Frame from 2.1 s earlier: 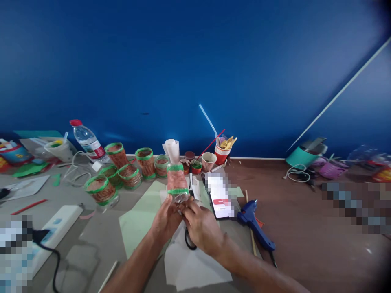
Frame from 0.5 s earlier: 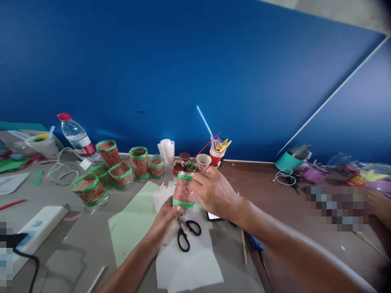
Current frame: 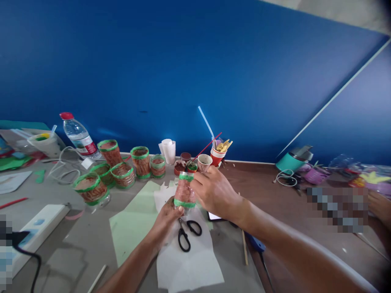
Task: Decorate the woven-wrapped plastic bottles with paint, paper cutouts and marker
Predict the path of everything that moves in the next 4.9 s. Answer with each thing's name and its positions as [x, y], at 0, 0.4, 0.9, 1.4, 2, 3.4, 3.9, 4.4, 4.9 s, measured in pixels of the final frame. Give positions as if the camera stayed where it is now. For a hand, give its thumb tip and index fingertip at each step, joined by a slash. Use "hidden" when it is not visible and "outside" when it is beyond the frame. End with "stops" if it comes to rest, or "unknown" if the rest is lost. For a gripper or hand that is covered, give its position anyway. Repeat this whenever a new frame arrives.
woven-wrapped bottle cup with green rims: [185, 190] [185, 191] [185, 192] [184, 189] [184, 189] [162, 172] [164, 174] [165, 174] [173, 180]
small white paper cutout: hidden hidden hidden [188, 185] [187, 185] [153, 168] [157, 169] [160, 170] [175, 178]
left hand: [184, 205]/[187, 200] [184, 206]/[187, 197] [185, 206]/[187, 199] [181, 204]/[186, 196] [181, 203]/[186, 196] [149, 186]/[161, 183] [153, 186]/[166, 187] [158, 186]/[166, 187] [170, 193]/[169, 185]
right hand: [197, 186]/[195, 191] [196, 186]/[192, 189] [195, 186]/[193, 189] [202, 185]/[194, 187] [199, 191]/[187, 187] [191, 201]/[187, 194] [180, 205]/[179, 205] [186, 192]/[183, 196] [186, 197]/[185, 201]

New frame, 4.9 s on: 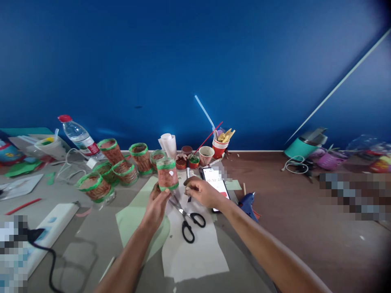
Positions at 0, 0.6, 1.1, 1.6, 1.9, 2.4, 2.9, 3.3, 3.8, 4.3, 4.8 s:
woven-wrapped bottle cup with green rims: [167, 175] [167, 176] [167, 179] [166, 180] [171, 183] stops
black-handled scissors: [186, 217] [186, 217] [186, 217] [186, 217] [186, 217] [186, 217] [186, 217] [188, 222] [193, 223] [198, 223] [213, 215]
small white paper cutout: [172, 173] [167, 178] [166, 182] [165, 186] [171, 189] stops
small white paper piece: hidden hidden hidden hidden hidden [194, 194] [196, 189] [190, 202] [189, 203] [196, 215] [195, 212]
right hand: [187, 190]/[186, 195] [181, 191]/[179, 194] [178, 190]/[173, 190] [185, 190]/[182, 192] [193, 190]/[190, 194] [196, 198]/[195, 202] [202, 194]/[199, 192] [189, 233]/[191, 219] [201, 233]/[198, 222] [203, 228]/[200, 222] [210, 221]/[205, 213]

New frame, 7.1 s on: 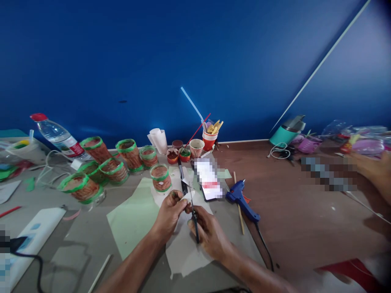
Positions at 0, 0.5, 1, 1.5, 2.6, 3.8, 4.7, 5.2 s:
small white paper piece: [188, 197] [187, 196] [185, 195] [184, 192] [183, 190] stops
left hand: [189, 200]/[182, 200] [189, 199]/[182, 200] [188, 196]/[180, 198] [184, 194]/[179, 194] [187, 192]/[184, 199] [179, 187]/[180, 197] stops

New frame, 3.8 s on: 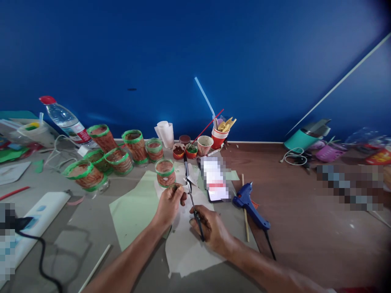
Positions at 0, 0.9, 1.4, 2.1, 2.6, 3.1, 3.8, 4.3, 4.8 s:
left hand: [184, 185]/[184, 195] [183, 188]/[182, 194] [185, 188]/[184, 197] [185, 192]/[182, 200] [186, 194]/[183, 202] [187, 196]/[181, 203] [188, 189]/[186, 197] [189, 194]/[184, 199] [191, 195]/[186, 200]
right hand: [189, 223]/[191, 218] [193, 224]/[192, 221] [192, 222]/[192, 218] [193, 224]/[193, 219] [193, 225]/[194, 220] [196, 225]/[197, 222] [194, 222]/[196, 220] stops

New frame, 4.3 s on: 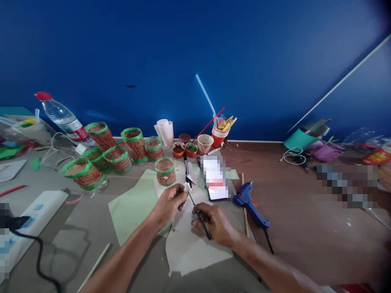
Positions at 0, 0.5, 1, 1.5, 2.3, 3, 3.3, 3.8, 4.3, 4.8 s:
small white paper piece: [186, 186] [190, 189] [189, 190] [189, 191] [187, 191] hidden hidden hidden [191, 198] [193, 185]
left hand: [189, 193]/[184, 198] [191, 194]/[186, 199] [192, 191]/[186, 196] [191, 194]/[187, 198] [185, 192]/[184, 198] [183, 189]/[182, 195] [186, 189]/[185, 193] [188, 193]/[186, 195] [191, 197]/[190, 201] [163, 176]/[148, 164]
right hand: [192, 222]/[194, 218] [195, 220]/[197, 218] [192, 221]/[196, 217] [192, 222]/[196, 219] [194, 221]/[196, 220] [195, 215]/[197, 217] [198, 212]/[200, 201] [201, 222]/[201, 213] [196, 199]/[193, 203] [196, 187]/[195, 190]

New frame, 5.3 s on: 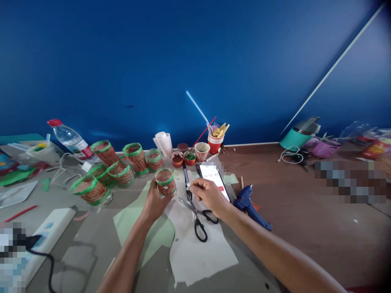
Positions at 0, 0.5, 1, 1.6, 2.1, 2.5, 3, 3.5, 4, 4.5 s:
small white paper piece: [188, 186] [181, 183] [180, 183] [179, 181] [179, 182] [179, 183] [178, 183] stops
left hand: [172, 192]/[163, 181] [174, 192]/[166, 183] [177, 192]/[170, 182] [178, 191]/[169, 181] [178, 191]/[169, 183] stops
right hand: [190, 188]/[190, 190] [182, 181]/[184, 185] [180, 180]/[183, 186] [180, 183]/[184, 185] [180, 183]/[186, 186] [179, 184]/[184, 186] [181, 182]/[188, 187] [187, 190]/[175, 186] [186, 193]/[174, 184] [193, 186]/[182, 183]

